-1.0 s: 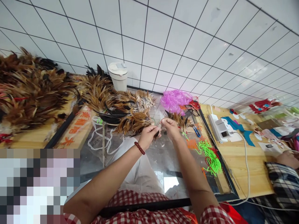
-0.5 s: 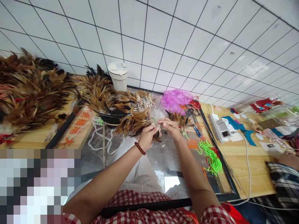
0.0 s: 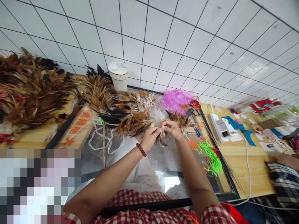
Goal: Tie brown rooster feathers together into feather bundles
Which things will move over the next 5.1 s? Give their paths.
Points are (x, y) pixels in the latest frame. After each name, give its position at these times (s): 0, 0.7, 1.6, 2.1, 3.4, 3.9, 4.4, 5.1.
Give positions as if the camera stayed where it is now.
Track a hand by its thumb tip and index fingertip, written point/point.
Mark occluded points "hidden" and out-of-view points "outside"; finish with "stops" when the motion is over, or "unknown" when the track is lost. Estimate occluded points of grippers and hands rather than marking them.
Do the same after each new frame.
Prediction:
small bunch of brown rooster feathers: (160, 136) (159, 154) (158, 137) (159, 146) (159, 150) (159, 151) (158, 135) (159, 137)
left hand: (163, 129)/(164, 133) (172, 147)/(170, 152) (161, 129)/(162, 130) (169, 137)/(167, 142) (172, 144)/(170, 147) (172, 145)/(170, 148) (161, 131)/(163, 132) (161, 128)/(159, 131)
right hand: (161, 127)/(162, 129) (160, 126)/(157, 126) (165, 127)/(160, 120) (157, 127)/(152, 124) (161, 124)/(157, 123) (155, 128)/(155, 128) (169, 131)/(168, 133) (168, 125)/(163, 124)

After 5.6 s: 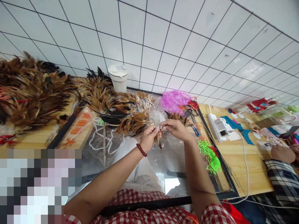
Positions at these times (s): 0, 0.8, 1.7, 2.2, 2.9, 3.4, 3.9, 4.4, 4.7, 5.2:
small bunch of brown rooster feathers: (159, 138) (159, 138) (159, 138) (159, 139) (159, 138) (156, 136) (153, 133) (157, 136) stops
left hand: (160, 129)/(159, 132) (161, 130)/(161, 132) (161, 130)/(160, 132) (162, 130)/(161, 133) (163, 130)/(162, 132) (158, 126)/(158, 127) (155, 125)/(156, 125) (158, 127)/(158, 127) (159, 127)/(159, 128) (163, 129)/(161, 134)
right hand: (164, 127)/(159, 126) (163, 128)/(161, 130) (163, 129)/(160, 127) (165, 127)/(165, 129) (163, 127)/(162, 129) (159, 138)/(157, 141) (156, 141)/(156, 143) (158, 130)/(159, 132) (159, 129)/(159, 130) (160, 131)/(164, 128)

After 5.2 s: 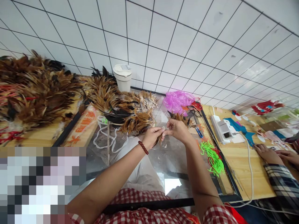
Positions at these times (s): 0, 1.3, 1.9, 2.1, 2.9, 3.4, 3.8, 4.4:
right hand: (163, 131)/(168, 128) (166, 128)/(165, 130) (165, 128)/(164, 126) (165, 129)/(161, 126) (164, 130)/(162, 129) (164, 127)/(165, 130) (164, 128)/(159, 125) (164, 125)/(163, 126)

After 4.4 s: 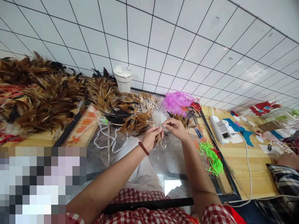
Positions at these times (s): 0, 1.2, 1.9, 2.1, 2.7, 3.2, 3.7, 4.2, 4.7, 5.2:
small bunch of brown rooster feathers: (158, 138) (161, 138) (162, 142) (162, 145) (163, 144) (161, 142) (161, 142) (160, 139) (158, 138) (157, 137)
left hand: (163, 129)/(164, 131) (166, 131)/(166, 129) (168, 134)/(166, 138) (170, 140)/(168, 145) (171, 139)/(168, 142) (168, 133)/(166, 137) (168, 133)/(166, 136) (165, 130)/(165, 128) (164, 129)/(163, 132) (162, 127)/(161, 129)
right hand: (164, 126)/(163, 126) (164, 128)/(164, 131) (164, 122)/(162, 124) (159, 124)/(156, 119) (164, 123)/(162, 124) (170, 122)/(169, 118) (169, 123)/(169, 124) (172, 130)/(170, 133) (171, 129)/(169, 130) (168, 132)/(166, 127)

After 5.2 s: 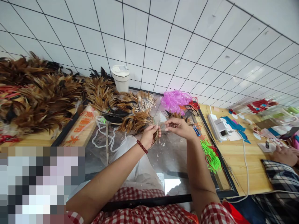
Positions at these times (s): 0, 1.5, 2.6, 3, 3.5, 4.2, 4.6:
small bunch of brown rooster feathers: (156, 136) (156, 135) (158, 136) (159, 137) (161, 149) (159, 138) (158, 137)
left hand: (160, 125)/(159, 128) (162, 126)/(161, 130) (164, 128)/(164, 131) (165, 130)/(165, 133) (170, 146)/(171, 149) (165, 130)/(165, 133) (164, 128)/(163, 130)
right hand: (166, 130)/(164, 126) (166, 122)/(166, 121) (163, 125)/(162, 125) (163, 128)/(163, 129) (154, 127)/(155, 125) (167, 119)/(166, 119) (174, 129)/(175, 131)

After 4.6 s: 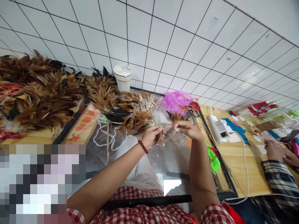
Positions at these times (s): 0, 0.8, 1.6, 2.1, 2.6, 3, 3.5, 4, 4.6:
small bunch of brown rooster feathers: (158, 137) (160, 139) (159, 149) (159, 148) (159, 140) stops
left hand: (164, 128)/(163, 130) (166, 130)/(166, 133) (171, 144)/(169, 147) (170, 143)/(168, 147) (166, 131)/(165, 135) stops
right hand: (174, 129)/(175, 131) (166, 127)/(165, 129) (154, 128)/(150, 127) (162, 125)/(160, 124) (175, 119)/(174, 115) (170, 130)/(166, 128) (168, 128)/(163, 124) (165, 129)/(163, 129) (164, 130)/(164, 132)

